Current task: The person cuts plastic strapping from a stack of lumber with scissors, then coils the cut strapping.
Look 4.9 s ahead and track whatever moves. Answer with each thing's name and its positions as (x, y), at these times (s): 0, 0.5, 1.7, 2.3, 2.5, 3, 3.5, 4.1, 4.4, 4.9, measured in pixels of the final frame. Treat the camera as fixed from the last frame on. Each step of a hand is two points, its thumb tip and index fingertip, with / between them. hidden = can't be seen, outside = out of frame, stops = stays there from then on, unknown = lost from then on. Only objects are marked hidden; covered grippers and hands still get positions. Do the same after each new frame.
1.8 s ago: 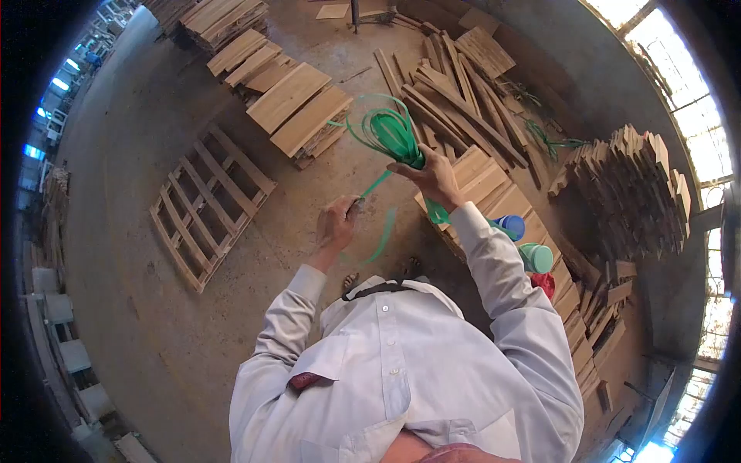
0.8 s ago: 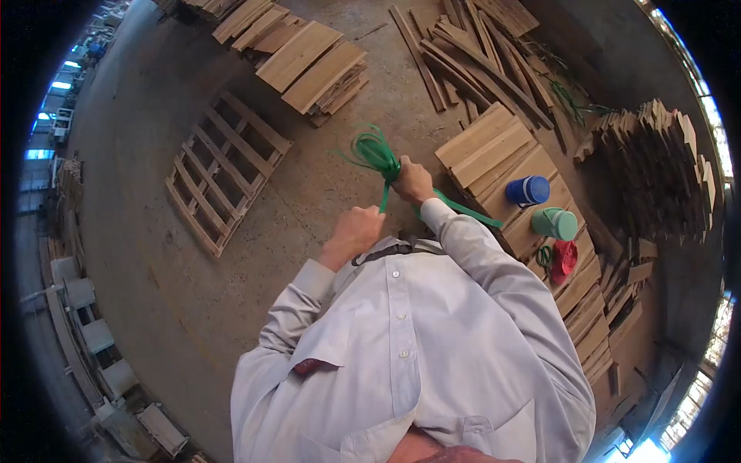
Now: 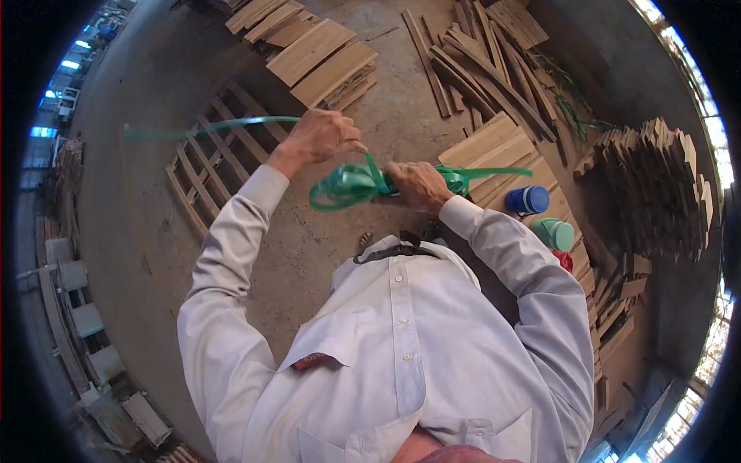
bundle of green plastic strapping: (384, 182) (460, 125) (483, 108) (453, 90) (456, 86) (440, 86) (429, 87) (416, 89) (410, 92) (397, 104)
left hand: (364, 149)/(351, 141) (376, 167)/(374, 183) (331, 239)/(323, 243) (308, 159)/(327, 148) (237, 135)/(271, 131) (432, 212)/(413, 181) (420, 174)/(427, 144) (386, 147)/(405, 127) (382, 152)/(401, 133) (388, 147)/(399, 130)
right hand: (380, 201)/(394, 177) (444, 129)/(444, 140) (496, 96)/(471, 102) (474, 82)/(434, 86) (474, 80)/(434, 85) (457, 74)/(418, 84) (447, 71)/(410, 84) (431, 66)/(391, 87) (424, 65)/(386, 88) (407, 76)/(383, 91)

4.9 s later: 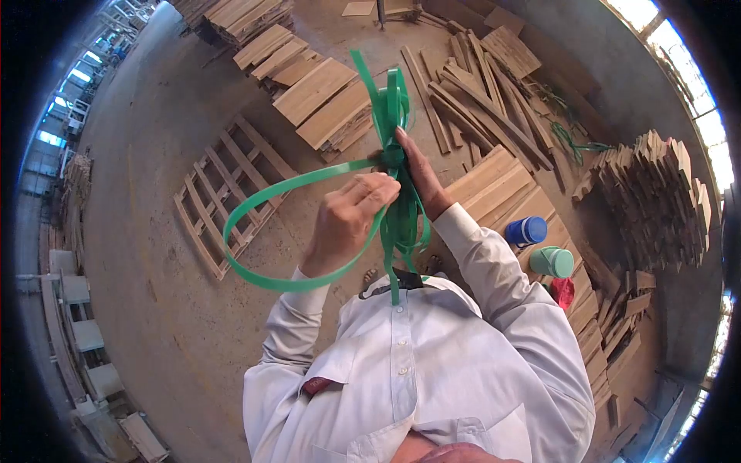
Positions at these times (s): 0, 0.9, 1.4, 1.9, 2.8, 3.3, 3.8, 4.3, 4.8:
bundle of green plastic strapping: (394, 157) (391, 164) (389, 166) (389, 163) (398, 150) (399, 146) (395, 140) (384, 154) (392, 153)
left hand: (386, 199)/(395, 184) (380, 193)/(382, 182) (378, 198)/(385, 184) (386, 196)/(388, 174) (380, 193)/(380, 175) (392, 182)/(390, 166) (383, 164)/(382, 154) (383, 177)/(382, 166) (390, 202)/(394, 181)
right hand: (402, 128)/(381, 142) (394, 137)/(374, 167) (393, 139)/(375, 164) (391, 137)/(379, 158) (406, 124)/(383, 143) (412, 121)/(382, 142) (407, 119)/(378, 133) (391, 143)/(379, 149) (393, 144)/(378, 148)

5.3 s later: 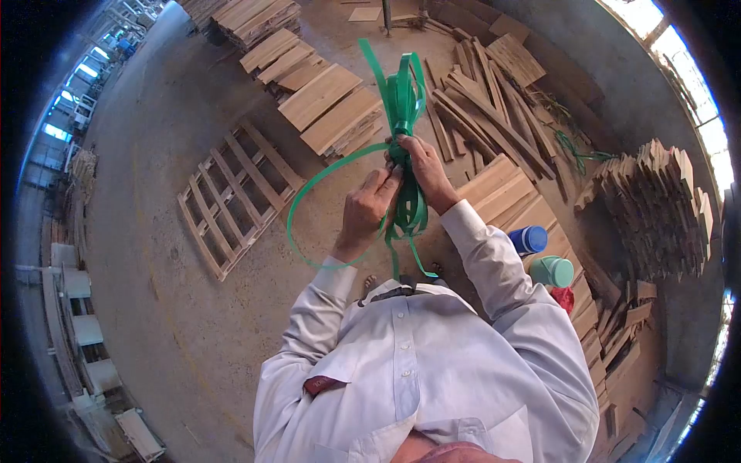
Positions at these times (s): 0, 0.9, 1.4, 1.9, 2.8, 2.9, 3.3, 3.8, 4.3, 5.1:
bundle of green plastic strapping: (401, 148) (393, 168) (398, 169) (405, 171) (410, 195) (405, 202) (390, 209) (383, 218) (381, 231) (375, 205)
left hand: (396, 191)/(396, 169) (379, 173)/(374, 157) (381, 174)/(383, 154) (387, 173)/(389, 158) (398, 202)/(387, 182) (399, 209)/(382, 180) (395, 210)/(372, 178) (389, 217)/(371, 194) (379, 231)/(370, 208) (369, 202)/(362, 179)
right hand: (402, 137)/(389, 142) (387, 175)/(382, 168) (394, 173)/(387, 175) (399, 175)/(393, 170) (408, 206)/(402, 165) (404, 213)/(395, 168) (398, 224)/(387, 168) (396, 210)/(374, 177) (393, 223)/(367, 194) (385, 189)/(359, 170)

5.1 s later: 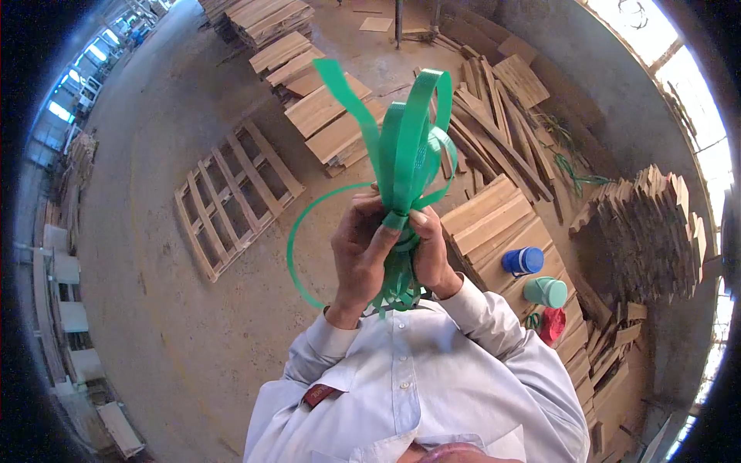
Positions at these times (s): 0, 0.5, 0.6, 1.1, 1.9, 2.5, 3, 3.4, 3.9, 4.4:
bundle of green plastic strapping: (401, 225) (425, 191) (422, 192) (406, 199) (424, 181) (383, 211) (355, 232) (362, 225) (364, 201) (427, 200)
left hand: (397, 222)/(390, 198) (403, 247)/(388, 237) (404, 250)/(389, 245) (405, 230)/(394, 233) (412, 231)/(400, 214) (295, 16)/(293, 23) unknown
right hand: (412, 209)/(385, 187) (447, 168)/(406, 153) (443, 169)/(405, 152) (422, 173)/(392, 159) (441, 158)/(399, 146) (397, 179)/(365, 190) (347, 227)/(354, 226) (353, 230)/(360, 233) (349, 209)/(348, 193) (416, 216)/(420, 199)

